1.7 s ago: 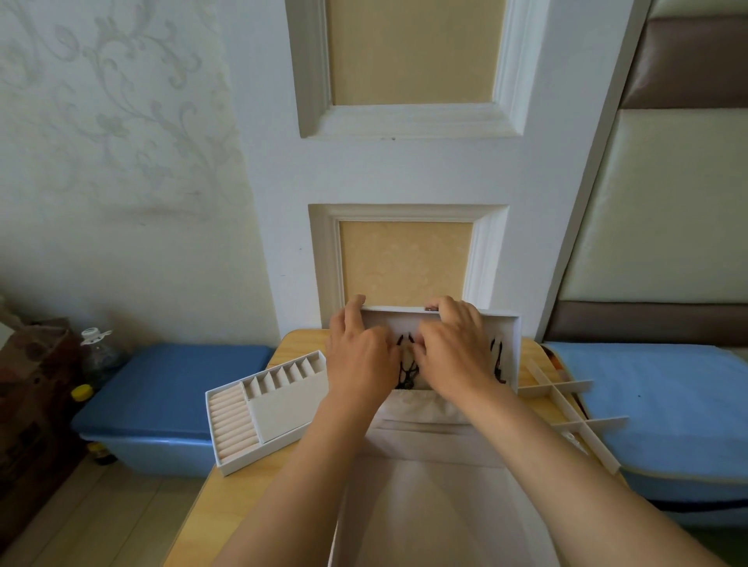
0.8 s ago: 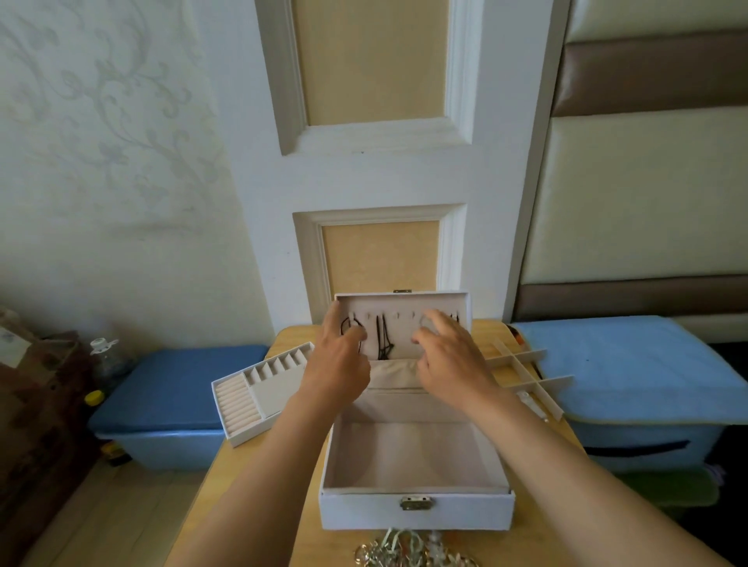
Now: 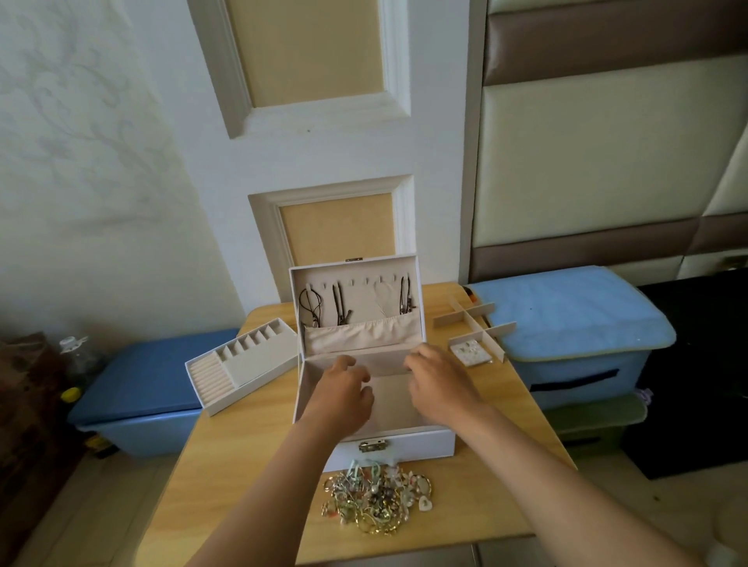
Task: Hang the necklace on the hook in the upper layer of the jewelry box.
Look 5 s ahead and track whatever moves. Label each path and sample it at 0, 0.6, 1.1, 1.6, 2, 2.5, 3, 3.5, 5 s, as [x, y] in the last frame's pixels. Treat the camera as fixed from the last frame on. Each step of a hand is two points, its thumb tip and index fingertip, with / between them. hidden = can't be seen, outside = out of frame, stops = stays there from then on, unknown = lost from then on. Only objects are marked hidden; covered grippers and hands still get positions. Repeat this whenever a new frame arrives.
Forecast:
small white card of stud earrings: [470, 352] [470, 352] [481, 349] [476, 370] [472, 371] [462, 378] stops
left hand: [369, 384]/[368, 372] [452, 356]/[455, 349] [474, 363]/[473, 353] [477, 373]/[472, 358] [472, 355]/[471, 343] [488, 350]/[487, 347] [482, 354]/[485, 352] [485, 365]/[489, 352] [494, 361]/[494, 355]
right hand: [419, 372]/[411, 371] [484, 355]/[482, 342] [503, 347]/[498, 348] [495, 357]/[492, 360] [491, 341]/[486, 348] [503, 322]/[495, 319] [508, 320]/[499, 318] [506, 337]/[501, 343] [516, 318]/[509, 316]

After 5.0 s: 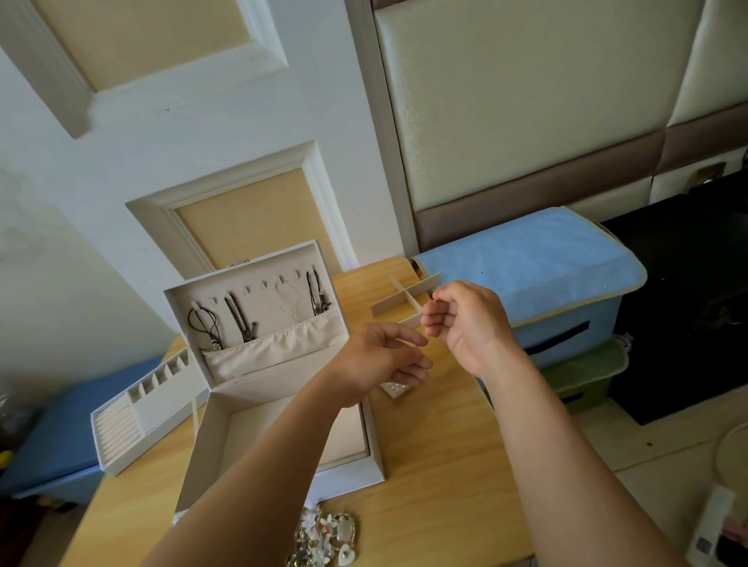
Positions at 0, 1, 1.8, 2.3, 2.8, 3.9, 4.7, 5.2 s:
thin silver necklace with moon and pearl pendants: [425, 331] [359, 343] [270, 319] [255, 287] [256, 287] [258, 296] stops
left hand: [421, 356]/[424, 347] [331, 369]/[336, 372] [246, 337]/[250, 350] [218, 288]/[217, 304] [223, 290]/[217, 306] [241, 312]/[250, 327] [237, 324]/[248, 334] [240, 342]/[250, 353]
right hand: [440, 299]/[430, 299] [382, 310]/[374, 315] [293, 295]/[286, 298] [272, 272]/[276, 284] [273, 276]/[274, 284] [265, 305]/[270, 309] [276, 310]/[279, 314] [284, 323]/[283, 332]

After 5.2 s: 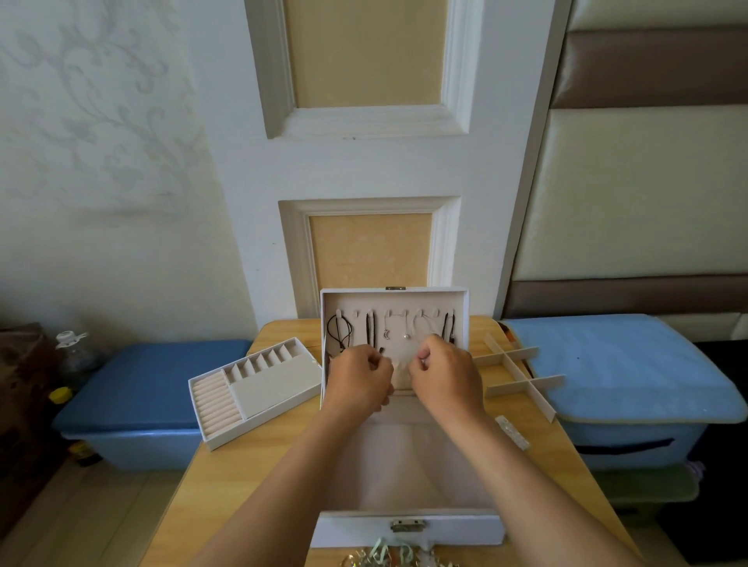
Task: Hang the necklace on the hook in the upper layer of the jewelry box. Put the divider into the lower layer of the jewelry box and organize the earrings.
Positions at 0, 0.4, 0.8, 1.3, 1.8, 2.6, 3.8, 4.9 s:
beige grid divider: [519, 373] [519, 373] [522, 375] [515, 372] [519, 325] [396, 399] [404, 434] [405, 436]
left hand: [381, 361]/[386, 375] [431, 407]/[434, 419] [478, 412]/[481, 416] [510, 397]/[511, 391] [479, 364]/[485, 363] [344, 409]/[351, 401] [338, 445]/[368, 437] [382, 438]/[381, 443]
right hand: [422, 356]/[423, 365] [491, 392]/[494, 408] [561, 406]/[559, 413] [559, 403]/[553, 405] [585, 372]/[575, 378] [462, 406]/[457, 406] [465, 437]/[463, 443] [422, 452]/[417, 418]

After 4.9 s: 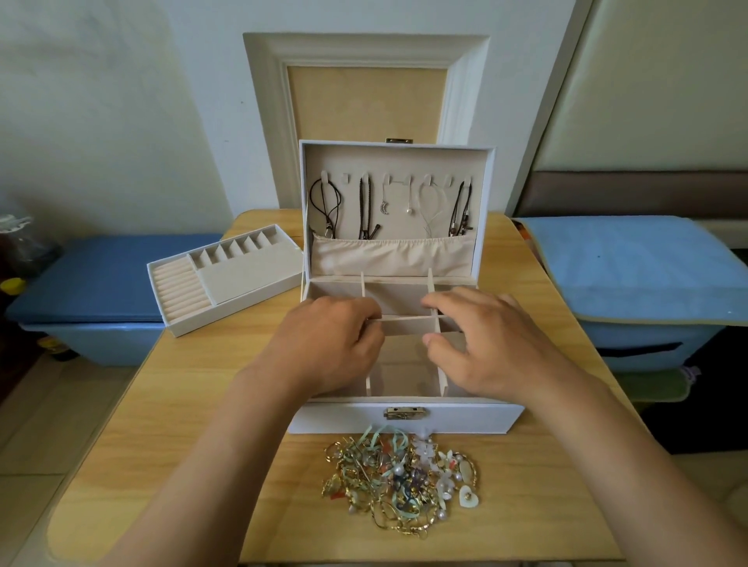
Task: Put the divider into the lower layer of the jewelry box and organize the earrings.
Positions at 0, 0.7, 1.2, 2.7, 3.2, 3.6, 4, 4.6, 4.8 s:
beige grid divider: [402, 325] [398, 329] [399, 332] [393, 351] [394, 351] [393, 351] [402, 351] stops
small white card of stud earrings: [524, 330] [524, 330] [524, 330] [524, 330] [524, 330] [524, 330] [518, 328] [509, 325] [514, 312]
left hand: [376, 319]/[374, 328] [377, 329]/[374, 326] [376, 326]/[373, 327] [373, 342]/[372, 341] [382, 337]/[382, 314] [373, 335]/[367, 334] [373, 329]/[374, 328] [444, 330]/[445, 316] [440, 329]/[441, 316]
right hand: [425, 333]/[418, 301] [416, 342]/[421, 314] [410, 337]/[415, 302] [412, 351]/[416, 340] [404, 350]/[410, 327] [413, 341]/[428, 343] [457, 299]/[449, 298] [491, 339]/[517, 317] [504, 327]/[524, 302]

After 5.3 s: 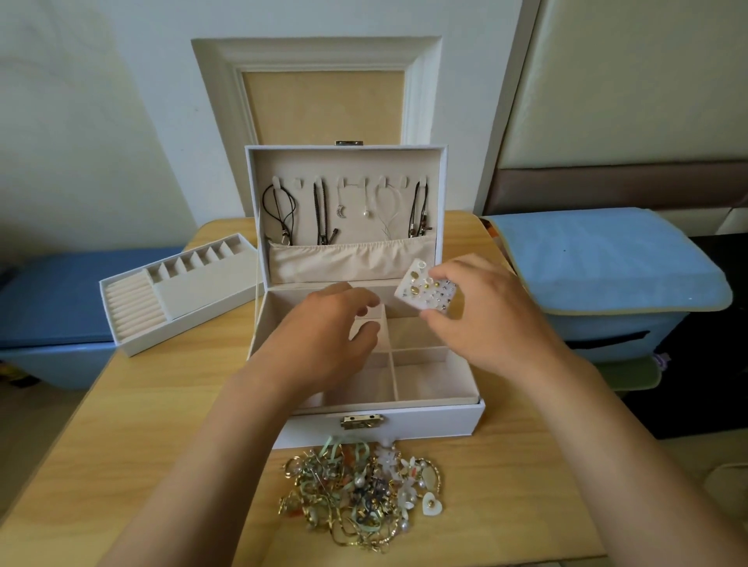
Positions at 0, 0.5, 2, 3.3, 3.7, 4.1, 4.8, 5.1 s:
small white card of stud earrings: [425, 289] [376, 310] [290, 338] hidden [302, 315] stops
left hand: [377, 318]/[381, 293] [351, 329]/[369, 300] [241, 303]/[263, 292] [304, 338]/[324, 324] [306, 428]/[322, 428] [330, 551]/[352, 510] [335, 513]/[346, 497] [330, 501]/[347, 481]
right hand: [423, 307]/[428, 264] [372, 331]/[371, 288] [297, 349]/[292, 331] [349, 331]/[340, 322] [359, 395]/[350, 398] [361, 467]/[352, 475] [362, 420]/[371, 396] [354, 402]/[367, 381]

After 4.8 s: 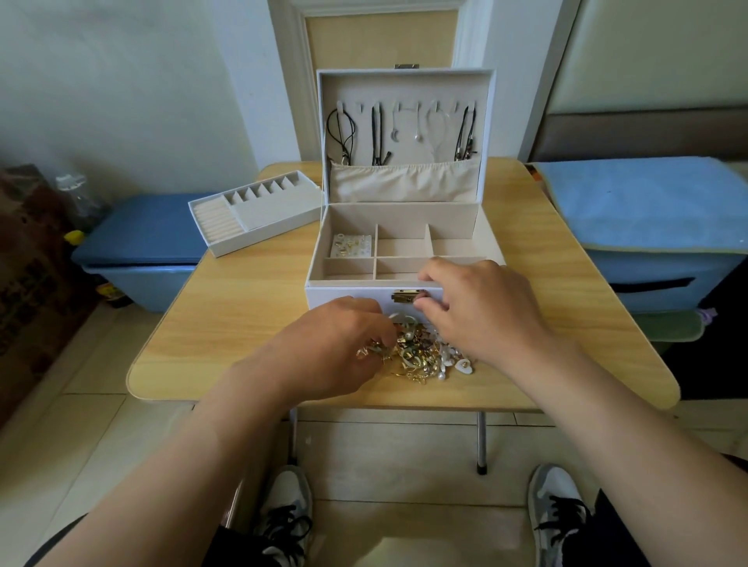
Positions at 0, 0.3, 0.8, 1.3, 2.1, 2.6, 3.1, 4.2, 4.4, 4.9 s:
white jewelry box: [404, 207] [404, 198] [406, 189] stops
tangled bunch of jewelry with green cord: [415, 350] [415, 350] [423, 334] [410, 332] [406, 326] [405, 326] [405, 319] [410, 320] [410, 325] [413, 328]
gold looped jewelry piece: hidden hidden hidden [392, 309] [381, 277] [387, 281] [386, 271] [392, 281] [395, 286] [411, 265]
left hand: [387, 359]/[395, 350] [382, 350]/[396, 341] [391, 340]/[405, 320] [391, 306]/[402, 303] [380, 274]/[393, 272] [386, 291]/[394, 273] [394, 277]/[389, 264] [377, 279]/[388, 273] [380, 286]/[395, 280] [399, 266]/[403, 262]
right hand: [411, 291]/[418, 277] [404, 281]/[414, 270] [426, 267]/[428, 251] [422, 309]/[407, 295] [443, 306]/[430, 312] [415, 301]/[422, 303] [422, 292]/[426, 293] [425, 286]/[417, 284] [428, 286]/[412, 288] [415, 281]/[416, 250]

